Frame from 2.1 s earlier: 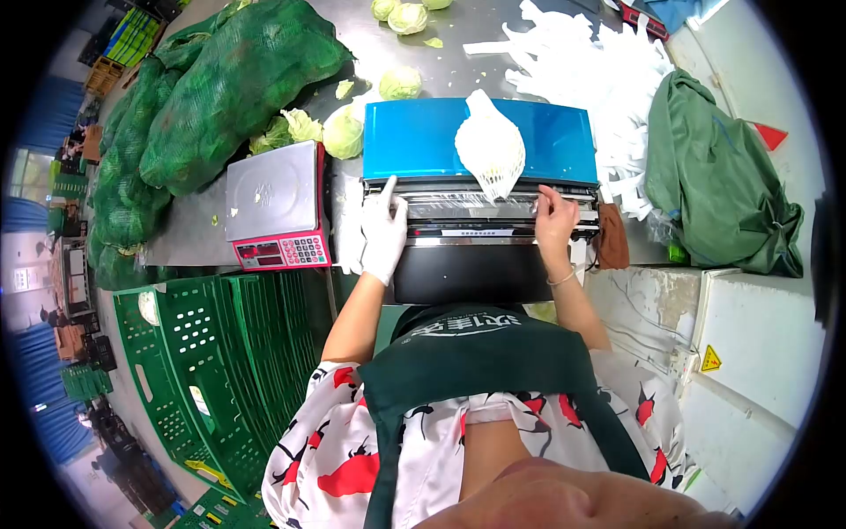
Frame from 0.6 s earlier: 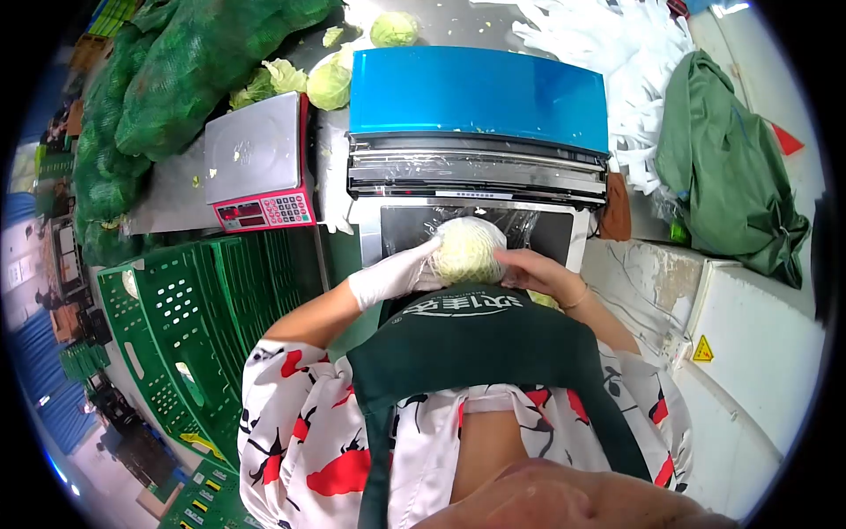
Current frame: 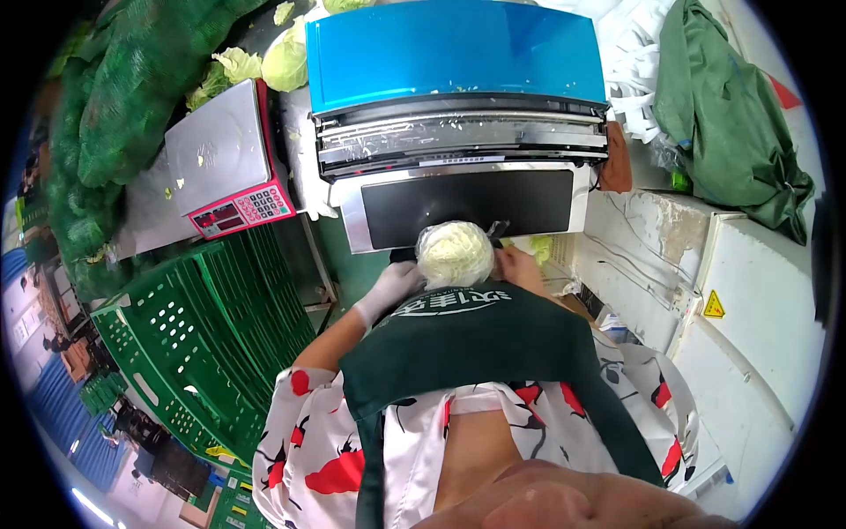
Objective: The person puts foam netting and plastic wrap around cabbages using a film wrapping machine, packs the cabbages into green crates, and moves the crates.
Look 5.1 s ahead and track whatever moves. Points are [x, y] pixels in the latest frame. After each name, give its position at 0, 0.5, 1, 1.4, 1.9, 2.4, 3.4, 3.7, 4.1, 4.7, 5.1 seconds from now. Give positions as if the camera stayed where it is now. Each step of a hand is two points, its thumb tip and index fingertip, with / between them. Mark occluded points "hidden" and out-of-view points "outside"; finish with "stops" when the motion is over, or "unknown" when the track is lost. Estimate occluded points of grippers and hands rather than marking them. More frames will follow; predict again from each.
cabbage in white foam net: [455, 255] [449, 283] [359, 252] [127, 382] hidden hidden [150, 337] stops
pale green cabbage: [346, 4] [346, 4] [346, 4] [346, 4] [346, 4] outside [177, 137] [177, 137] [177, 137] [177, 137] [202, 134]
white foam net sleeve: hidden hidden hidden hidden hidden hidden outside [366, 150] [264, 114] [238, 154] [212, 127]
left hand: [419, 268]/[420, 275] [463, 223]/[469, 173] [299, 236]/[351, 219] [115, 411]/[109, 387] [202, 53]/[181, 46] outside [207, 160]/[162, 167] [279, 179]/[217, 128] [207, 208]/[223, 184] [185, 197]/[191, 174] [183, 158]/[197, 147]
right hand: [497, 251]/[501, 253] [431, 259]/[406, 247] [418, 247]/[417, 240] [451, 210]/[450, 201] outside outside outside [252, 147]/[251, 139] [271, 127]/[258, 138] [247, 106]/[249, 96] [198, 94]/[217, 91]

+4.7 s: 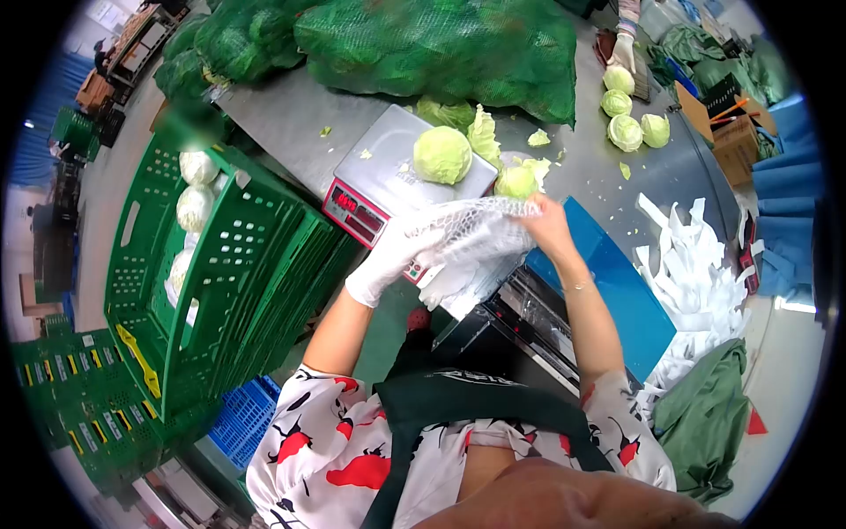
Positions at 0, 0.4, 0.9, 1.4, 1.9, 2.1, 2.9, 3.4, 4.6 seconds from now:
pale green cabbage: [442, 155] [440, 162] [505, 283] [627, 323] [620, 319] [620, 319] [622, 323] [532, 397] [512, 449]
white foam net sleeve: [473, 231] [439, 158] [500, 278] [625, 315] [620, 317] [620, 317] [621, 323] [532, 398] [512, 449]
left hand: [439, 226]/[447, 207] [400, 148]/[412, 154] [499, 260]/[515, 246] [639, 283]/[646, 283] [524, 311]/[547, 283] [544, 326]/[552, 314] [617, 341]/[624, 294] [539, 395]/[523, 393] [558, 416]/[582, 402]
right hand: [515, 215]/[516, 207] [471, 134]/[473, 146] [539, 244]/[534, 243] [637, 329]/[647, 322] [615, 388]/[630, 391] [620, 391]/[621, 382] [634, 341]/[638, 317] [558, 398]/[531, 405] [539, 422]/[526, 411]

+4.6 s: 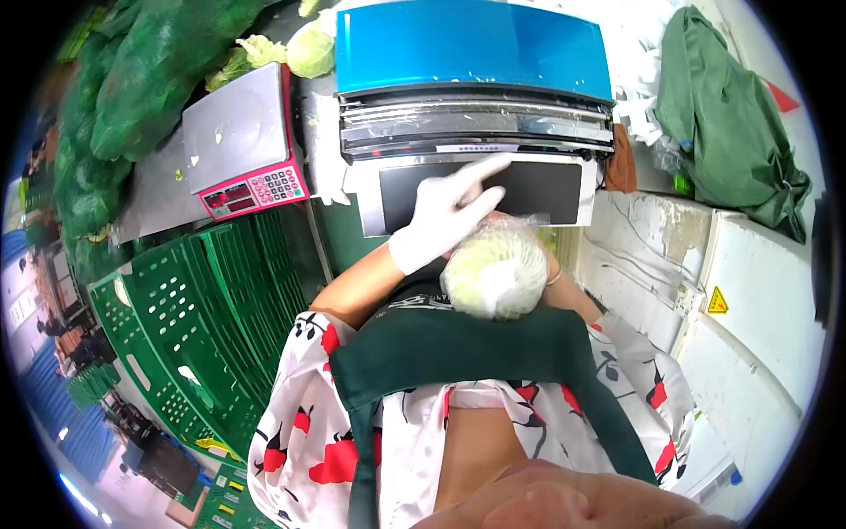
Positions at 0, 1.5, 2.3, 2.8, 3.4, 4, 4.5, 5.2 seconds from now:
pale green cabbage: [494, 271] hidden hidden hidden [149, 292] [149, 292] [149, 292] hidden
pale green cabbage: outside outside outside [206, 114] [200, 132] [200, 132] [234, 125] [468, 25]
white foam net sleeve: [494, 271] hidden hidden hidden [149, 292] [149, 292] [149, 292] hidden
white foam net sleeve: hidden outside outside [503, 13] [276, 100] [257, 159] [232, 120] [468, 30]
left hand: [491, 195]/[501, 157] outside outside [215, 112]/[168, 117] [212, 175]/[227, 162] [216, 200]/[226, 173] [202, 141]/[216, 120] outside
right hand: [490, 219]/[465, 218] outside outside outside [302, 95]/[279, 117] [275, 103]/[277, 99] [220, 91]/[248, 86] [474, 24]/[493, 6]

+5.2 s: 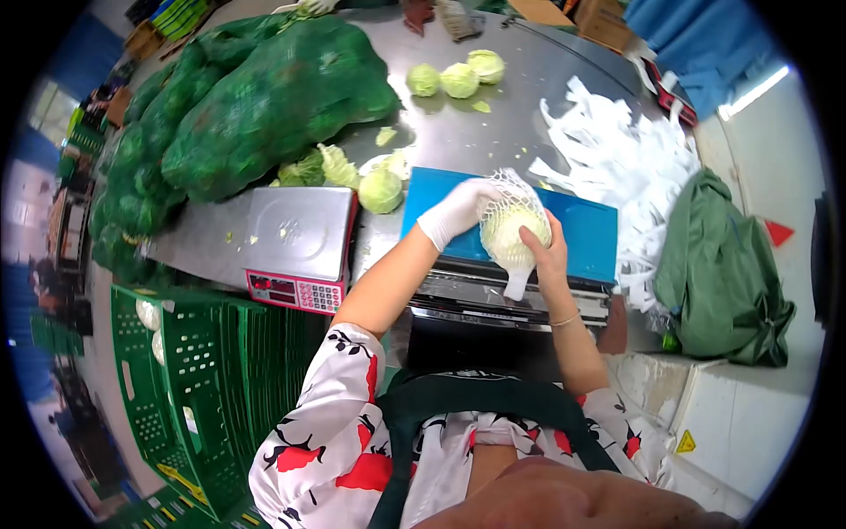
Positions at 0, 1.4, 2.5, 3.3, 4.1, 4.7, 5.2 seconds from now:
pale green cabbage: [514, 233] [522, 229] [482, 371] [467, 400] [147, 359] hidden hidden
pale green cabbage: [381, 190] [381, 190] [381, 190] [381, 190] [381, 190] [386, 185] [370, 158]
pale green cabbage: [423, 81] [423, 81] [423, 81] [423, 81] [423, 81] [420, 80] [444, 87]
white foam net sleeve: [513, 230] [511, 230] [475, 370] [470, 395] [148, 359] hidden hidden
left hand: [495, 194]/[513, 188] [512, 264]/[506, 193] [432, 353]/[440, 341] [468, 374]/[493, 368] [117, 352]/[112, 358] [389, 204]/[384, 158] [382, 165]/[359, 142]
right hand: [519, 230]/[536, 207] [536, 259]/[541, 202] [547, 368]/[537, 379] [483, 359]/[488, 337] [498, 209]/[497, 203] [417, 93]/[414, 55] [446, 67]/[433, 74]

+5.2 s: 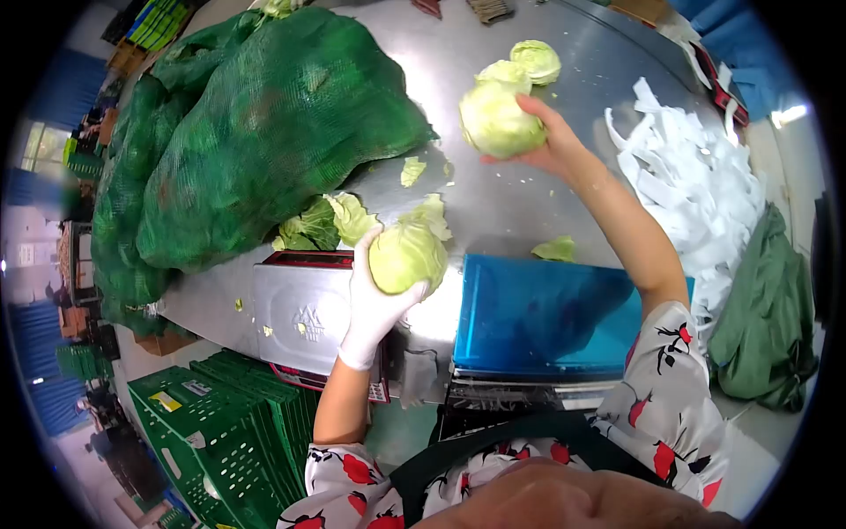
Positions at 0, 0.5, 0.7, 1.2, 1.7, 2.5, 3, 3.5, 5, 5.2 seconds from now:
pale green cabbage: [406, 259] [569, 373] [546, 346] [543, 334] [545, 361] [598, 366] stops
pale green cabbage: [502, 119] [418, 313] [327, 339] [307, 337] [454, 364] [656, 363] stops
white foam net sleeve: hidden hidden hidden hidden hidden hidden [769, 387] [666, 463] [638, 362] [642, 356]
left hand: [429, 287]/[384, 232] [576, 397]/[575, 345] [566, 389]/[569, 346] [539, 364]/[527, 331] [552, 392]/[517, 336] [589, 382]/[578, 333] [605, 402]/[612, 363] [609, 484]/[632, 446] [612, 337]/[627, 333] [599, 356]/[621, 287]
right hand: [516, 100]/[487, 101] [425, 361]/[413, 260] [352, 360]/[301, 323] [301, 360]/[275, 277] [442, 413]/[453, 305] [732, 305]/[758, 293] [789, 332]/[788, 319] [646, 459]/[648, 441] [673, 371]/[665, 344] [685, 355]/[699, 302]

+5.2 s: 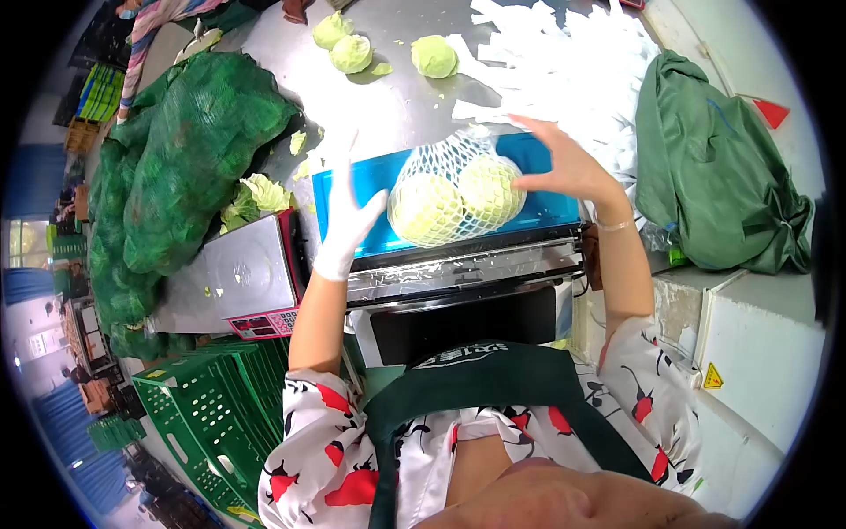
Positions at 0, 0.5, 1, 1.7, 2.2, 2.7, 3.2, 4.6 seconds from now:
pale green cabbage: [426, 209] [420, 222] [418, 217] [413, 214] [418, 285] [426, 351] [431, 359] outside
pale green cabbage: [490, 189] [484, 215] [491, 202] [486, 199] [497, 267] [490, 338] [497, 351] [219, 481]
white foam net sleeve: [456, 192] [450, 208] [453, 199] [449, 198] [456, 275] [457, 345] [462, 355] outside
left hand: [384, 195]/[355, 129] [426, 237]/[389, 206] [368, 294]/[337, 268] [411, 257]/[386, 180] [400, 301]/[405, 274] [403, 354]/[415, 350] [376, 353]/[386, 349] [203, 504]/[194, 485]
right hand: [516, 178]/[509, 123] [491, 186]/[490, 180] [533, 255]/[552, 246] [490, 244]/[492, 159] [513, 254]/[494, 258] [505, 335]/[488, 343] [536, 339]/[535, 352] [217, 524]/[177, 466]

